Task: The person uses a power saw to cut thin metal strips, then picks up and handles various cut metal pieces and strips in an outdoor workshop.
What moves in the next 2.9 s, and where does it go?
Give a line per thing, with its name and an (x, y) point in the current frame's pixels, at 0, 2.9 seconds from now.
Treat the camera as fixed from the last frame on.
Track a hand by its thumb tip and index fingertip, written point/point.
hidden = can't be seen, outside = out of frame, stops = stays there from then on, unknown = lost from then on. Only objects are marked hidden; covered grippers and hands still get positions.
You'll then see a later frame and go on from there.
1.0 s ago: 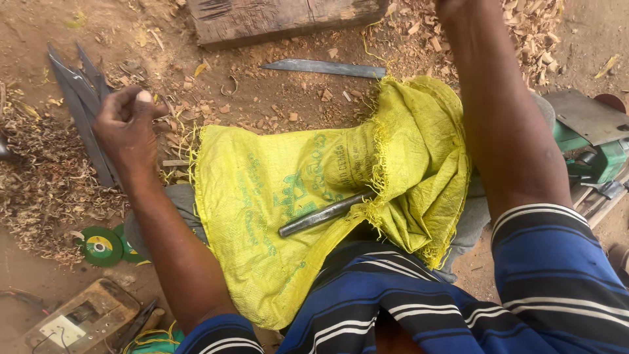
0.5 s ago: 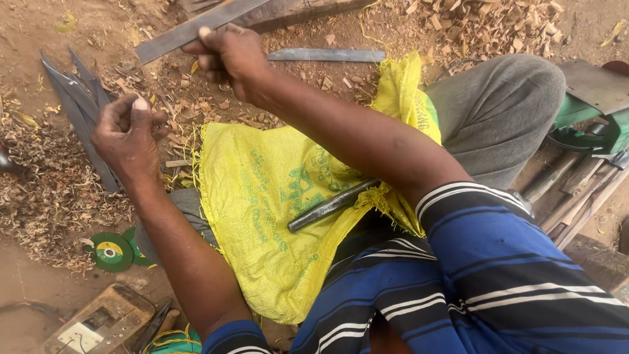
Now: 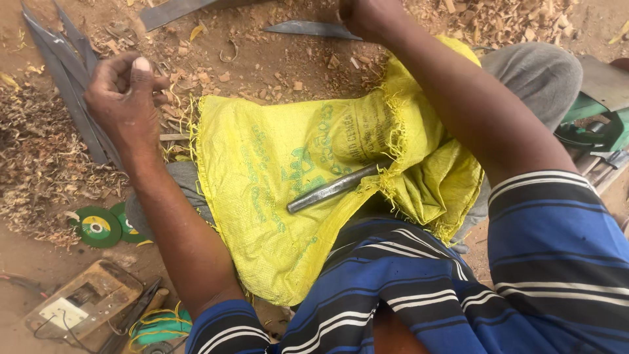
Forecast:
long flat metal strip: (179, 10) outside
short pointed metal blade piece: (319, 29) outside
left hand: (146, 62)/(137, 56) outside
right hand: (350, 9)/(350, 17) (317, 30)/(310, 23)

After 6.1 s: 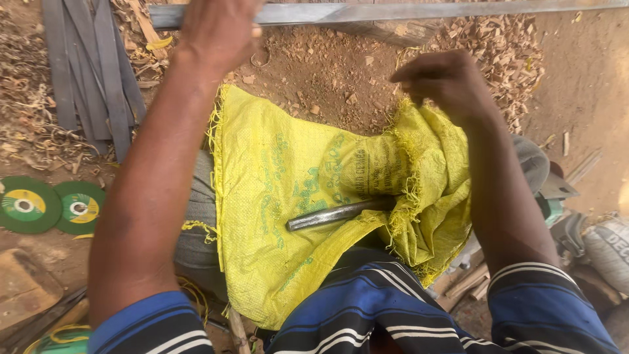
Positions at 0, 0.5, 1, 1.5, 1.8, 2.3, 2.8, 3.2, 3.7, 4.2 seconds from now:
long flat metal strip: (413, 11) outside outside outside outside outside outside outside stops
short pointed metal blade piece: (270, 14) (270, 6) outside outside outside outside outside outside outside outside
left hand: (247, 27)/(247, 5) outside outside/(341, 4) outside outside outside outside/(320, 1) outside outside outside
right hand: (401, 79)/(397, 80) (459, 76)/(448, 78) (366, 16)/(374, 16) outside outside outside outside outside outside (412, 22)/(404, 29)

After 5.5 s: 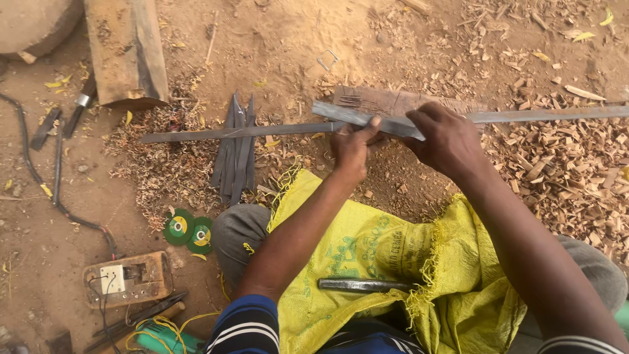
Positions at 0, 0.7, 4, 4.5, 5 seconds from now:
long flat metal strip: (393, 124) (414, 115) hidden hidden (381, 111)
short pointed metal blade piece: (369, 120) (364, 117) hidden hidden (355, 112)
left hand: (377, 118)/(371, 124) (404, 113)/(406, 98) unknown
right hand: (405, 137)/(410, 120) (422, 110)/(421, 118) (407, 169)/(408, 167) (429, 168)/(424, 164) (408, 113)/(404, 110)

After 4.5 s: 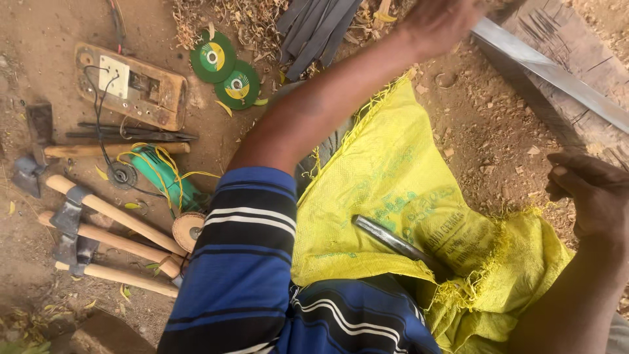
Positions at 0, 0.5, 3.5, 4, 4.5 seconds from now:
long flat metal strip: hidden (595, 74) (478, 19) stops
short pointed metal blade piece: hidden (540, 54) (542, 82) (536, 79) (534, 80)
right hand: (558, 168)/(555, 161) outside unknown

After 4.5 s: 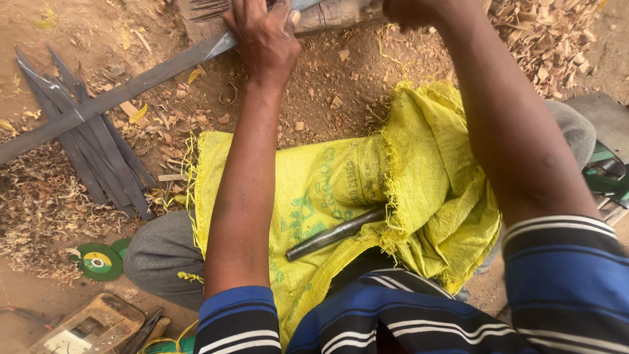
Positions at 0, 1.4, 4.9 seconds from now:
long flat metal strip: (201, 53) outside (221, 46)
short pointed metal blade piece: (303, 4) (318, 68) (318, 68)
left hand: (280, 6)/outside (132, 56)/(128, 43) (190, 68)/(190, 57)

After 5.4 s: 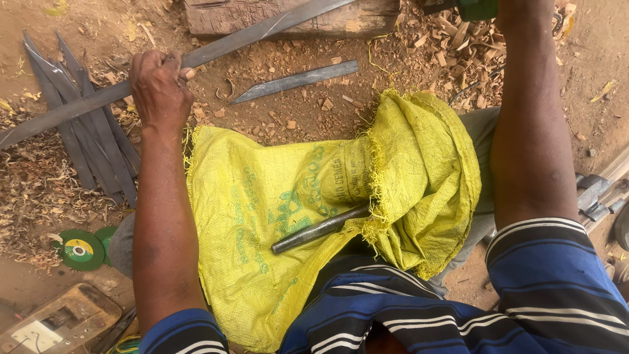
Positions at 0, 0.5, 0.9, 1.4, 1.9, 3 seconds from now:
green power saw: hidden (464, 1) outside outside outside hidden
left hand: (180, 67)/(178, 61) (203, 68)/(186, 56) (197, 68)/(188, 53) stops

